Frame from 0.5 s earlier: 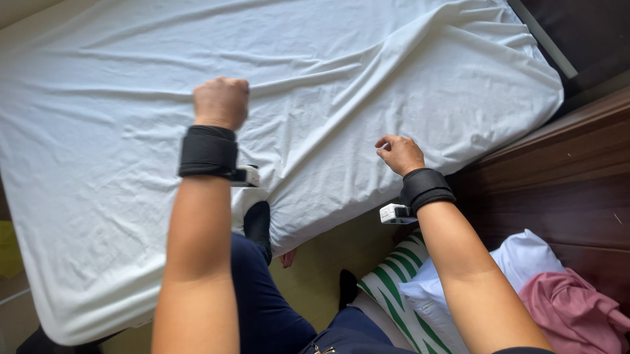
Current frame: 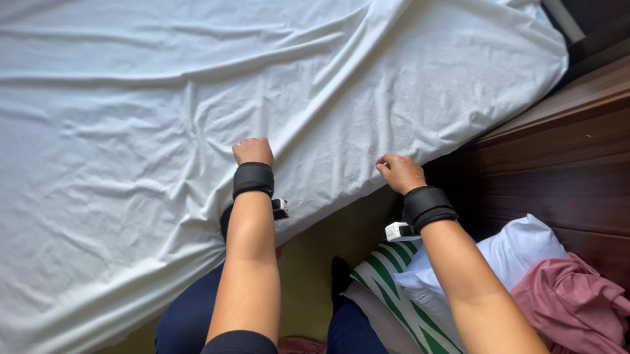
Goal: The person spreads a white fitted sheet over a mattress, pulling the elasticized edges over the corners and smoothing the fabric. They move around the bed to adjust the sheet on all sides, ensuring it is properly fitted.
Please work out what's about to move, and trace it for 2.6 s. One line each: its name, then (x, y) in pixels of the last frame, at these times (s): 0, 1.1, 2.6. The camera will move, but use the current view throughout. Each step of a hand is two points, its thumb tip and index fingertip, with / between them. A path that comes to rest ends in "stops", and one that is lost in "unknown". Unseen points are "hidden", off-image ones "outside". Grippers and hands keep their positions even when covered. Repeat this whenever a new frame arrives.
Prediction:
white fitted sheet: (226, 113) (226, 113) (274, 97)
left hand: (263, 150)/(264, 148) (176, 201)/(177, 201) (232, 106)/(231, 112)
right hand: (379, 165)/(380, 165) (337, 156)/(341, 154) (344, 39)/(344, 30)

